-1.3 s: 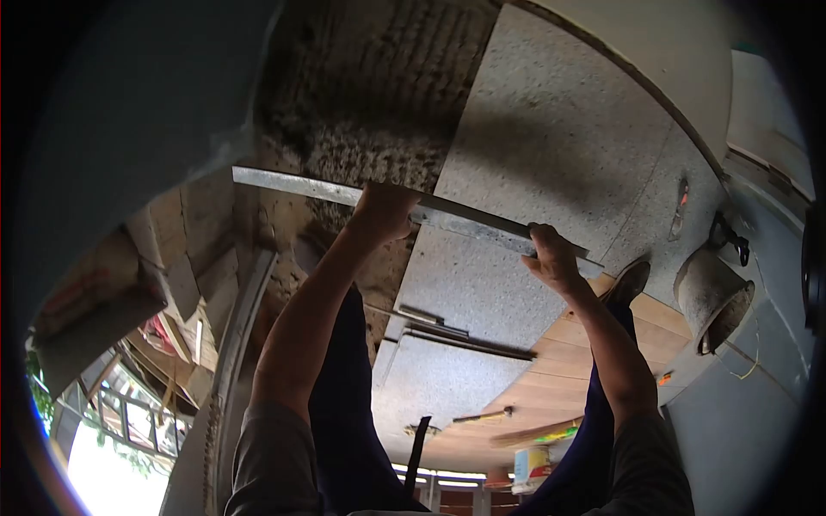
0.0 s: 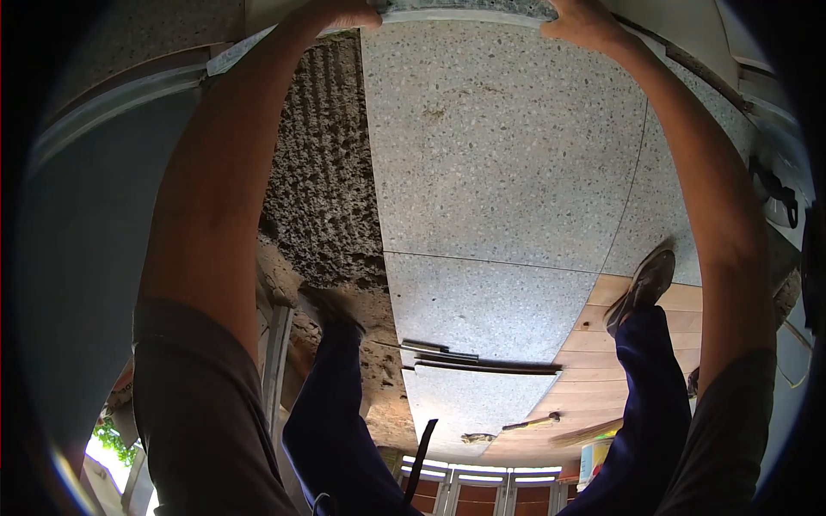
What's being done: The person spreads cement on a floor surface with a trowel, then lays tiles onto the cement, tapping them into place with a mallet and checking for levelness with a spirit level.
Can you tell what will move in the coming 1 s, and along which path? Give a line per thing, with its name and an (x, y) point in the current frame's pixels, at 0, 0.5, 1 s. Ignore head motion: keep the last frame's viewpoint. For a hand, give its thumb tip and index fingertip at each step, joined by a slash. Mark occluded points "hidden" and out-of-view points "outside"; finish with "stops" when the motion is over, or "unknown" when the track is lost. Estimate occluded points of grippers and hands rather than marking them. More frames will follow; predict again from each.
long aluminium straightedge level: (432, 10) (429, 16) (420, 31)
left hand: (370, 22)/(367, 3) (375, 18)/outside (374, 45)/(367, 27)
right hand: (553, 24)/outside (552, 18)/outside (558, 48)/(545, 15)

